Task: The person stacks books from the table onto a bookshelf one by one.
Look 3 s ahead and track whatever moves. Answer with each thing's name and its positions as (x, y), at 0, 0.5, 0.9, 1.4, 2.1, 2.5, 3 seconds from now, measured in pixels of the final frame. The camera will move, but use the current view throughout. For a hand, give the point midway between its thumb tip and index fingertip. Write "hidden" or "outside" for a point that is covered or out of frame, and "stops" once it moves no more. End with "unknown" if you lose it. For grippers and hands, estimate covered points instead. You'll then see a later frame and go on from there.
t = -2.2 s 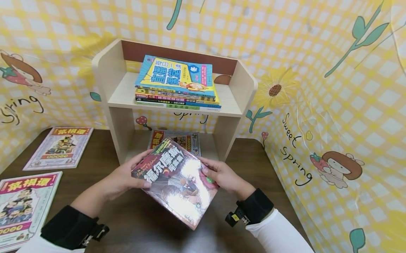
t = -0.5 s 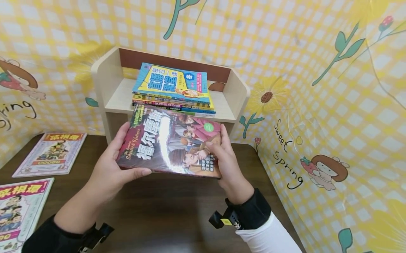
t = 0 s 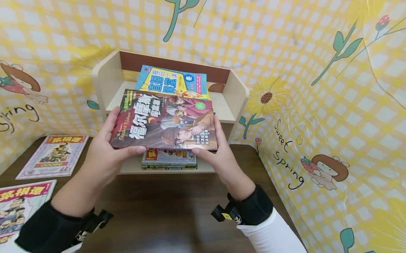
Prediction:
dark red glossy comic book: (165, 121) (163, 103) (167, 99) (171, 92) (172, 88) (172, 88) hidden
left hand: (127, 123) (129, 102) (137, 96) (143, 89) (145, 85) (144, 84) unknown
right hand: (199, 129) (193, 109) (193, 105) (193, 98) (192, 94) (192, 94) unknown

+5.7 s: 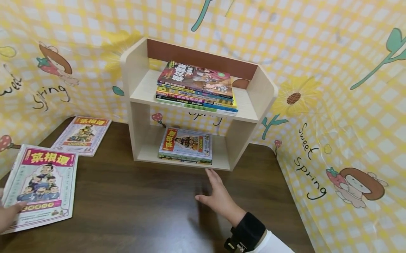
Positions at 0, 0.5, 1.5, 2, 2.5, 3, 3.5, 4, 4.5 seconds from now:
pale book with pink title banner: (43, 185) (96, 176) (181, 170) (179, 181) (182, 193) (182, 186) (182, 185) (182, 175) (181, 161)
left hand: (13, 196) (73, 185) (164, 173) (156, 169) (151, 170) (154, 174) (153, 175) (153, 170) (153, 161)
right hand: (195, 180) (193, 181) (195, 175) (196, 179) (201, 183) (201, 173) (201, 172) (211, 156) (204, 158)

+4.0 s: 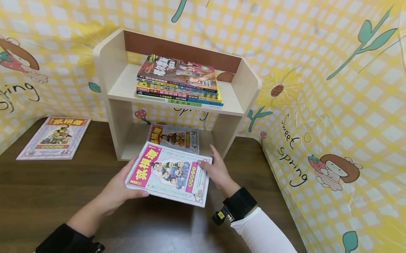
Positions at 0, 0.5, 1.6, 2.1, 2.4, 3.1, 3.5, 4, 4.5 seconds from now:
pale book with pink title banner: (169, 173) (167, 159) (169, 156) (169, 157) (169, 158) (171, 155) (172, 150) (172, 145) (173, 141)
left hand: (138, 170) (138, 161) (142, 157) (145, 158) (146, 159) (149, 156) (150, 153) (151, 148) (153, 145)
right hand: (198, 152) (192, 155) (189, 162) (186, 163) (186, 163) (185, 162) (186, 158) (188, 154) (188, 151)

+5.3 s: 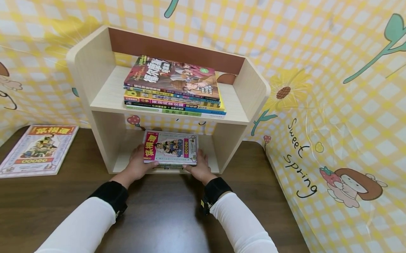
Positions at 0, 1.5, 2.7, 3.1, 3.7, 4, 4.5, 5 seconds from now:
lavender book with orange title banner: (39, 149) (39, 149) hidden hidden hidden (36, 179) (52, 183) (64, 199)
left hand: (148, 152) (69, 173) unknown
right hand: (186, 156) (172, 189) (172, 209) (172, 210) (171, 213) (170, 212) (172, 199) (163, 193)

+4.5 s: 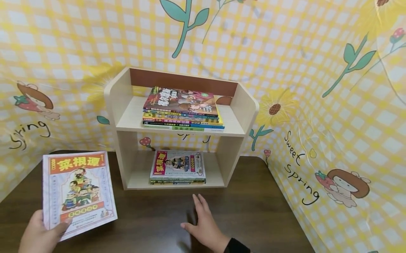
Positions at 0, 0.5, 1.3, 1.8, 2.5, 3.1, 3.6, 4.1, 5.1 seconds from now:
lavender book with orange title banner: (79, 193) (91, 206) (159, 195) (179, 189) (186, 208) (188, 209) (186, 206) (182, 197) (179, 138)
left hand: (62, 213) (81, 227) (139, 213) (162, 206) (151, 191) (156, 198) (153, 200) (150, 197) (137, 144)
right hand: (182, 206) (174, 199) (176, 194) (194, 189) (201, 195) (202, 191) (199, 187) (214, 167) (212, 144)

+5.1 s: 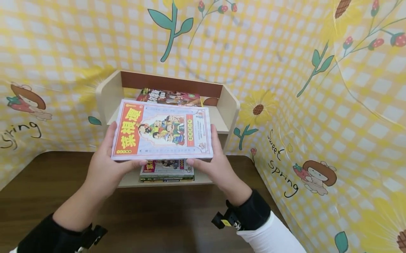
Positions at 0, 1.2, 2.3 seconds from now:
lavender book with orange title banner: (164, 131) (168, 107) (169, 100)
left hand: (127, 138) (145, 105) (147, 99)
right hand: (195, 137) (188, 110) (184, 105)

